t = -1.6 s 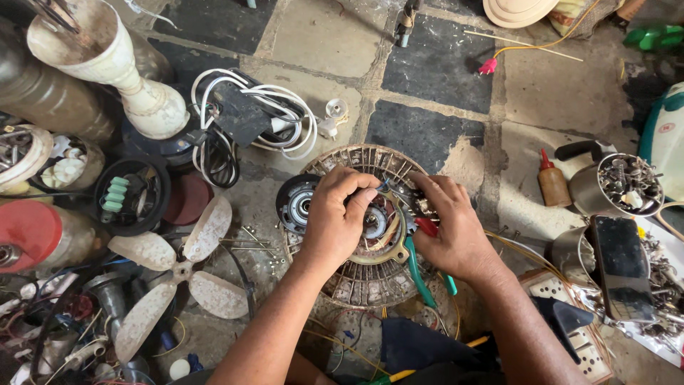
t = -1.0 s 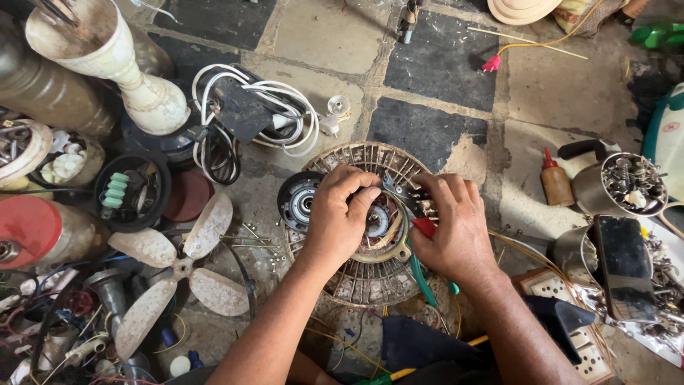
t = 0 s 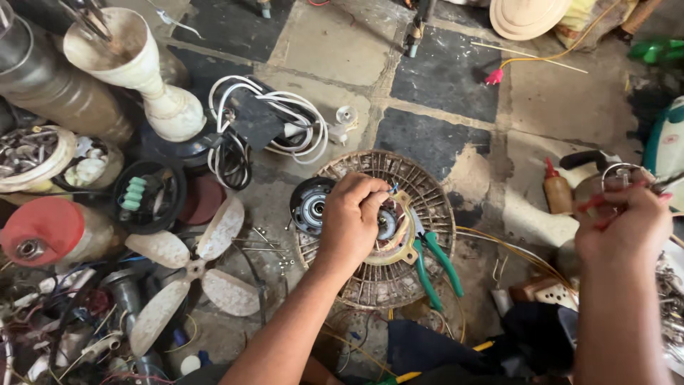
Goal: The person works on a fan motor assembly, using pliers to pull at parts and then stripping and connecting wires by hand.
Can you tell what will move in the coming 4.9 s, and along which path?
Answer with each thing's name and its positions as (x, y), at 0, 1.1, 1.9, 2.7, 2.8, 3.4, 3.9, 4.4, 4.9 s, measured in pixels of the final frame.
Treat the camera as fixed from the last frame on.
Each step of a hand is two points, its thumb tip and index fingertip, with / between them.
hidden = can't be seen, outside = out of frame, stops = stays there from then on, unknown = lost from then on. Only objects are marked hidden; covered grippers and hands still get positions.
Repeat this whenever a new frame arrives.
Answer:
red-handled wire stripper pliers: (620, 199) (436, 246) (445, 228) stops
yellow test lead wire with probes: (348, 344) (348, 344) (317, 383) (303, 346) (309, 372) outside outside (537, 383) outside
left hand: (381, 194)/(381, 190) (383, 193)/(384, 175) (204, 263)/(204, 260) (186, 310)/(176, 301) (186, 316)/(175, 306) (293, 348)/(291, 325) (299, 347)/(299, 331) (347, 341)/(352, 331) outside
right hand: (601, 195)/(624, 176) (419, 225)/(446, 183) outside/(358, 370) (318, 341)/(323, 328) (378, 329)/(374, 321) outside outside outside (355, 380)/(351, 365)

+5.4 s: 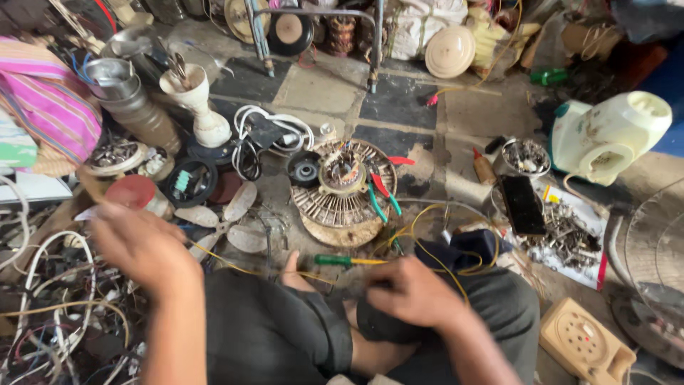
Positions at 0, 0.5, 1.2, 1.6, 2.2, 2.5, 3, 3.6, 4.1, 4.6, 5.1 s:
yellow test lead wire with probes: (289, 274) (423, 299) (365, 324) (367, 325) (373, 314) (369, 309) (366, 299) (386, 231) (382, 217) stops
dark blue cloth: (460, 251) (460, 251) (460, 251) (450, 253) (444, 254) stops
left hand: (111, 206)/(136, 205) (252, 235)/(273, 231) (230, 224)/(252, 213) (239, 224)/(264, 215) (268, 210)/(273, 223) (261, 213)/(264, 219) (268, 218)/(270, 223) (358, 186)/(359, 183) (325, 137)/(323, 133) (326, 142)/(326, 134) (324, 144)/(324, 139)
right hand: (375, 289)/(368, 282) (345, 299)/(339, 280) (534, 287)/(543, 276) (499, 255)/(486, 253) (562, 273)/(583, 252) (501, 216)/(512, 224) (494, 220)/(508, 224) (403, 179)/(390, 181) (403, 154)/(398, 149) (399, 164)/(395, 160) (402, 160)/(399, 156)

